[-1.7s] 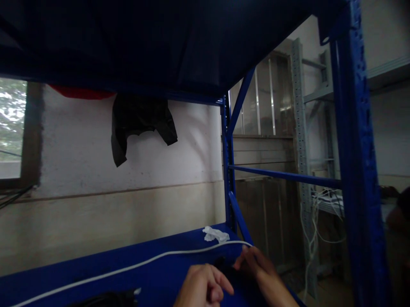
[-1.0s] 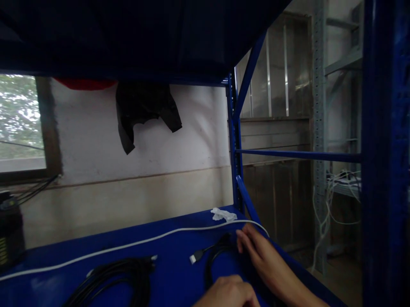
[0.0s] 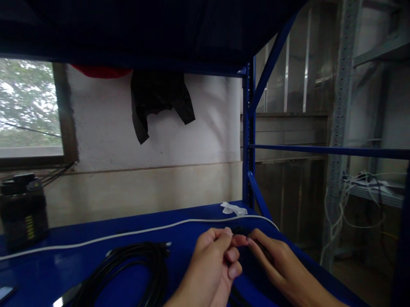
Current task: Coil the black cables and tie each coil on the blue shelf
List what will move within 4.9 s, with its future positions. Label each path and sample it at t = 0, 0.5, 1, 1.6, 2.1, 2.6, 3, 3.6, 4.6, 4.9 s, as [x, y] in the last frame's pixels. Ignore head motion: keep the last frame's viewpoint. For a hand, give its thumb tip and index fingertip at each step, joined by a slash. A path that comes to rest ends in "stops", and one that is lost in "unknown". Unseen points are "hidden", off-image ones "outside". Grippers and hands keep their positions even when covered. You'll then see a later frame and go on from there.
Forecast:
black twist tie: hidden hidden hidden [98, 227] [100, 227] [102, 231] [103, 238] [96, 228] hidden hidden
left hand: [228, 232]/[231, 236] [146, 225]/[150, 213] [119, 212]/[118, 218] [121, 221]/[118, 231] [123, 221]/[126, 221] [129, 232]/[127, 226] [128, 237]/[128, 237] [117, 224]/[119, 225] unknown
right hand: [247, 244]/[249, 256] [219, 222]/[217, 224] [113, 218]/[108, 232] [115, 231]/[115, 225] [119, 227]/[119, 225] [125, 227]/[129, 217] [126, 228]/[127, 219] [112, 219]/[117, 227] [123, 224]/[126, 219] [128, 226]/[128, 219]

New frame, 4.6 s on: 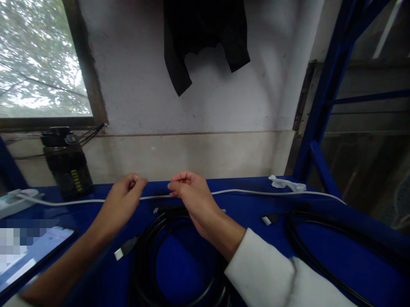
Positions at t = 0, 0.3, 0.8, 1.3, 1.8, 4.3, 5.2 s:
small black cable coil: [347, 258] [347, 258] [347, 258] [347, 258] [347, 258] [291, 213] [213, 238]
thick black cable coil: [182, 262] [182, 262] [182, 262] [182, 262] [182, 262] [202, 233] [192, 244]
right hand: [169, 186]/[171, 181] [174, 188]/[173, 181] [173, 188]/[172, 183] [173, 188]/[171, 183] [173, 188]/[171, 183] [273, 180]/[263, 180] [185, 254]/[183, 218]

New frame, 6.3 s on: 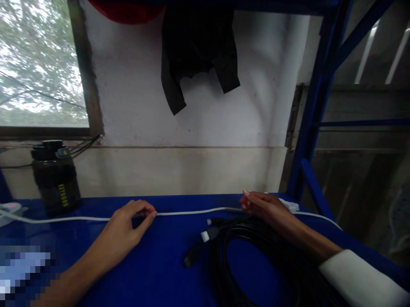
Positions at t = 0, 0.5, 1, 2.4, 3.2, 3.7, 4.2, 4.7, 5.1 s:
right hand: [243, 191]/[241, 203] [250, 188]/[256, 201] stops

